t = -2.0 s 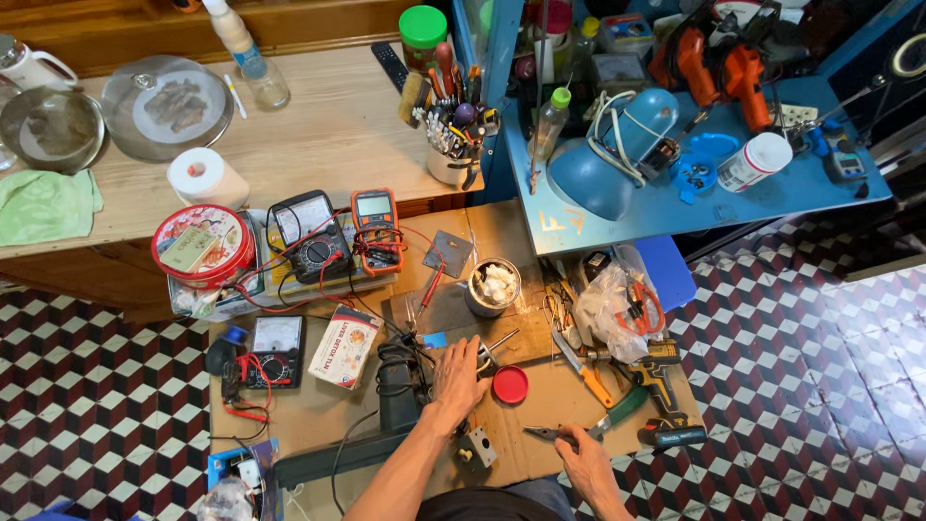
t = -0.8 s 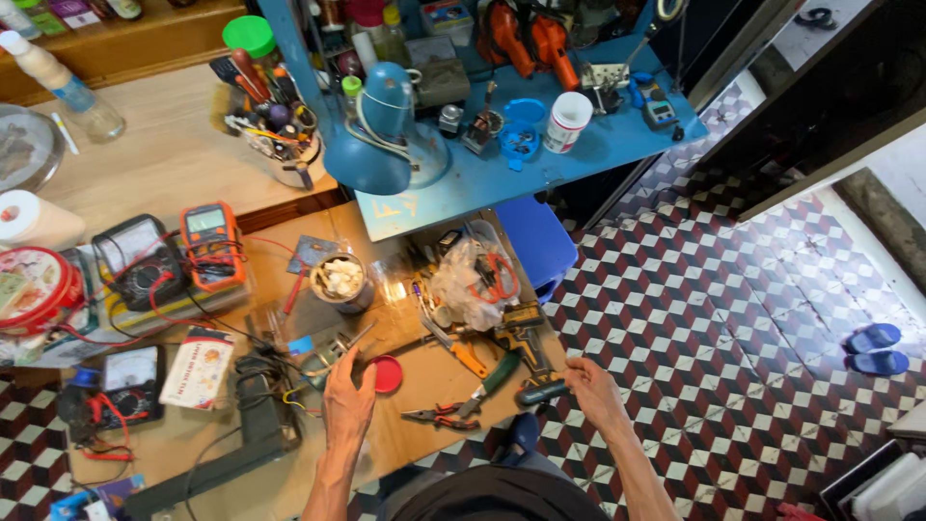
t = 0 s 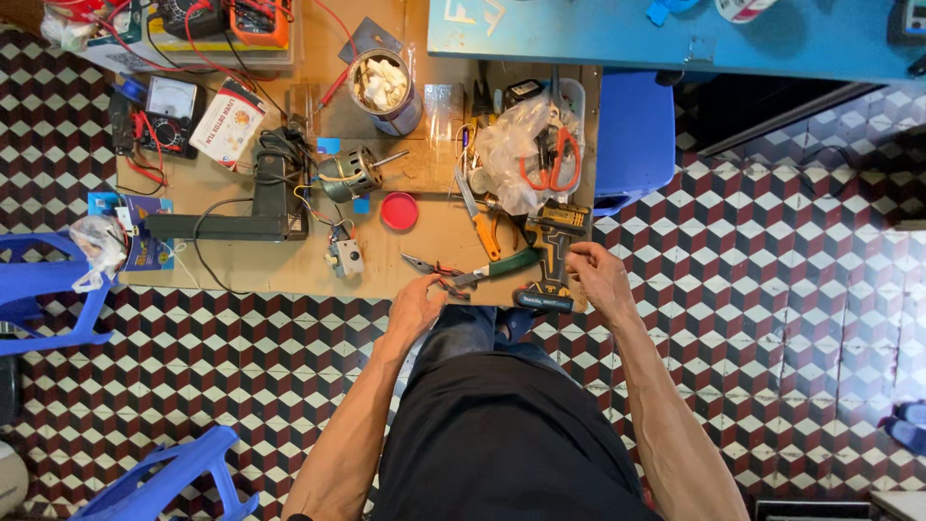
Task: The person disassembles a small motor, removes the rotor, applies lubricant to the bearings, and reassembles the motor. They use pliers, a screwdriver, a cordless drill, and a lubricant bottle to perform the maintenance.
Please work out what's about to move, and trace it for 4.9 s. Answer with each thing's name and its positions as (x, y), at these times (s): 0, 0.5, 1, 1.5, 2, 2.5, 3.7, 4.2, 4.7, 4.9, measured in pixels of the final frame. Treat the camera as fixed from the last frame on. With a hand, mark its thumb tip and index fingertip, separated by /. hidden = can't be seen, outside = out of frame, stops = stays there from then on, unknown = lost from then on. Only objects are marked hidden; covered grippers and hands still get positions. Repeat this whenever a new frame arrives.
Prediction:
crumpled clear plastic bag: (517, 152) (508, 139) (521, 118) (513, 140) (511, 123) stops
translucent white plastic sheet: hidden hidden (436, 96) (436, 96) (445, 86) (493, 142) (855, 144) outside outside outside
left hand: (450, 288)/(441, 266) (497, 162)/(473, 131) (528, 174)/(509, 125) (436, 127)/(422, 116) (434, 100)/(433, 110) (476, 170)/(477, 173) (764, 163)/(758, 159) outside outside outside
right hand: (567, 253)/(567, 247) (532, 124)/(555, 120) (500, 119)/(549, 113) (521, 132)/(570, 117) (555, 181)/(574, 177) (505, 144)/(499, 144) (882, 163)/(871, 152) outside outside outside

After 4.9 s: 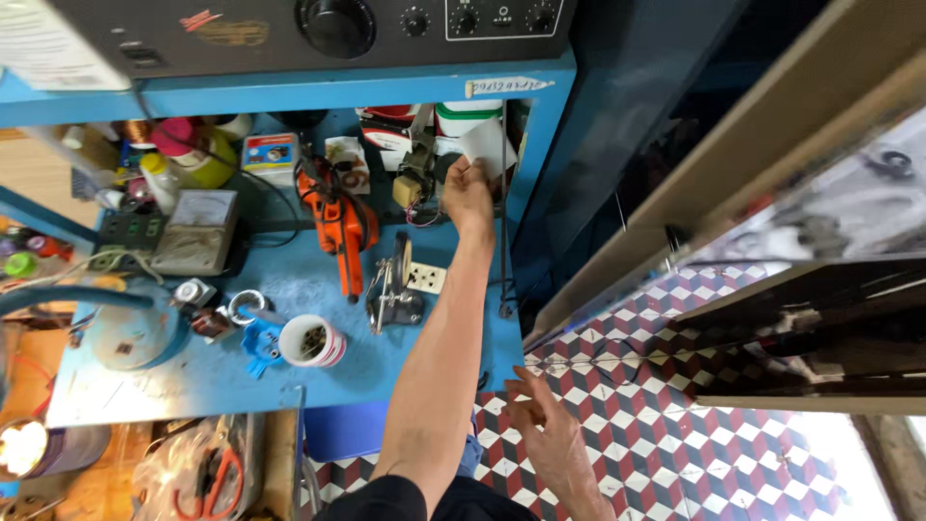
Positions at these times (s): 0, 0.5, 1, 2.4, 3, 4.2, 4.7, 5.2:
left hand: (475, 154)/(477, 150) (484, 117)/(477, 120) (468, 130)/(462, 131) outside outside outside outside outside
right hand: (517, 407)/(519, 367) (506, 384)/(510, 352) (515, 384)/(509, 352) outside outside outside outside outside

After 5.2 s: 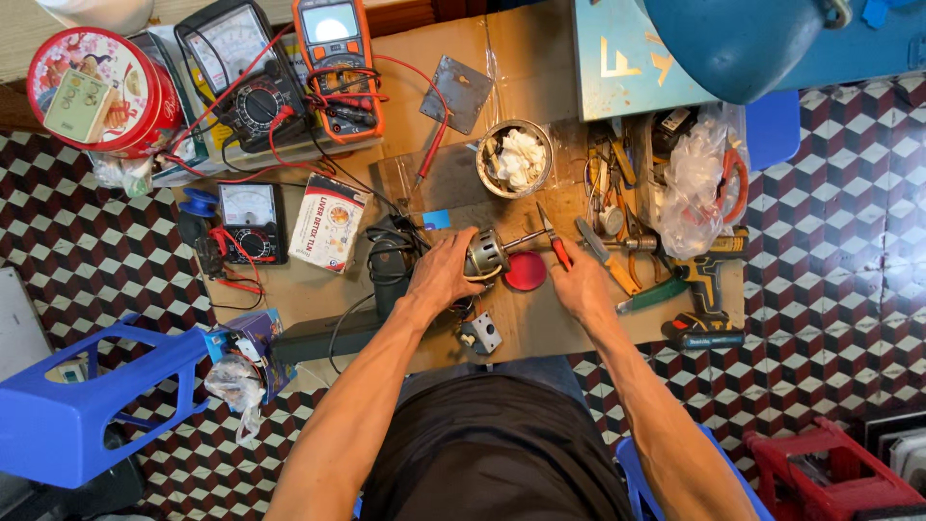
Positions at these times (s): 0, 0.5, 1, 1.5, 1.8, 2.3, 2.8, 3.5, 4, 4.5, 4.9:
red-handled needle-nose pliers: (556, 242) (564, 245) (551, 206) stops
left hand: (482, 290)/(475, 228) (483, 288)/(475, 231) (474, 287)/(476, 229) (473, 289)/(472, 227) (472, 290)/(471, 229) (473, 292)/(472, 229) (472, 292)/(470, 227) (473, 291)/(470, 228) (475, 291)/(471, 227) (504, 288)/(469, 238) (495, 276)/(461, 227)
right hand: (566, 253)/(564, 229) (561, 257)/(565, 229) (528, 224)/(526, 241) (526, 225)/(526, 245) (527, 227)/(528, 245) (525, 221)/(529, 252) (519, 223)/(532, 252) (530, 221)/(533, 249) (527, 219)/(530, 243) (521, 212)/(527, 239) (541, 223)/(565, 212)

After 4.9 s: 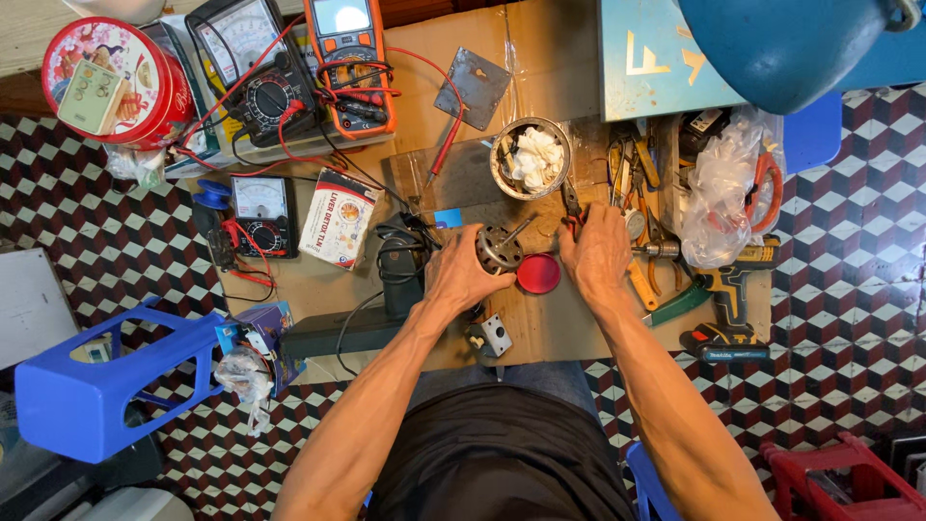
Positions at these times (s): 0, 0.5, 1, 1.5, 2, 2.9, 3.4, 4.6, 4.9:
small metal electric motor: (496, 249) (420, 246) (422, 246) (424, 249) (427, 247) (501, 244) stops
red-handled needle-nose pliers: (573, 211) (569, 279) (476, 256) (479, 255) (473, 262) (581, 213) stops
left hand: (511, 279)/(477, 226) (402, 247)/(424, 236) (390, 255)/(414, 241) (394, 256)/(416, 241) (398, 251)/(421, 238) (505, 274)/(505, 224) (507, 279)/(508, 213) stops
right hand: (561, 224)/(588, 213) (554, 287)/(556, 273) (471, 287)/(486, 234) (475, 285)/(489, 232) (473, 293)/(478, 243) (565, 231)/(553, 246) (558, 241)/(554, 255) (555, 232)/(566, 258) (558, 226)/(564, 270)

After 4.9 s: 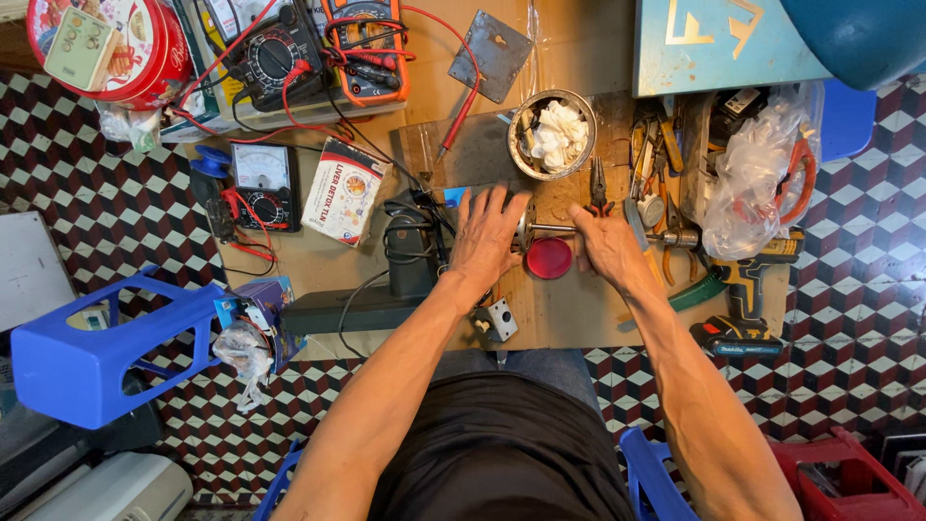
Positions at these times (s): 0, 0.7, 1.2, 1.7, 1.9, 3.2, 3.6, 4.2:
small metal electric motor: (514, 226) (514, 226) (513, 225) (511, 228) (513, 228) (521, 227) (515, 230) (493, 220)
left hand: (517, 260)/(526, 194) (519, 260)/(526, 192) (519, 260)/(524, 192) (518, 256)/(506, 193) (525, 257)/(507, 191) (538, 257)/(515, 190) (524, 264)/(509, 192) (518, 245)/(475, 190)
right hand: (576, 208)/(579, 254) (577, 219)/(578, 250) (576, 218)/(578, 250) (543, 243)/(550, 237) (530, 235)/(554, 241) (542, 229)/(568, 247) (534, 235)/(561, 253) (623, 245)/(609, 289)

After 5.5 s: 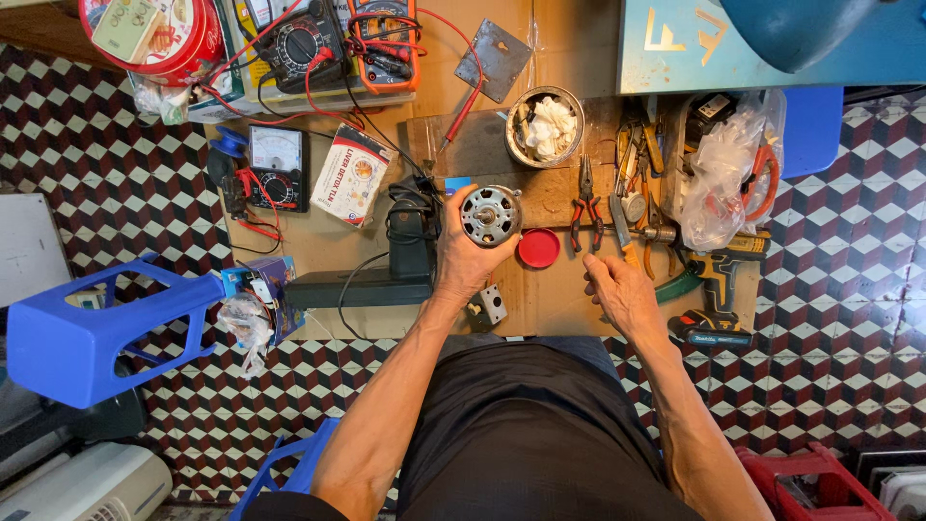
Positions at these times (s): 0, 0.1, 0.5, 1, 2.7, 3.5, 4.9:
clear lubricant bottle with green cap: outside outside outside outside hidden (547, 298) (541, 297)
left hand: (517, 240)/(473, 189) (515, 237)/(472, 191) (517, 233)/(470, 192) (511, 217)/(462, 180) (504, 228)/(464, 180) (525, 238)/(494, 177) (519, 238)/(491, 178)
right hand: (587, 259)/(587, 283) (598, 253)/(596, 270) outside/(904, 117) outside unknown

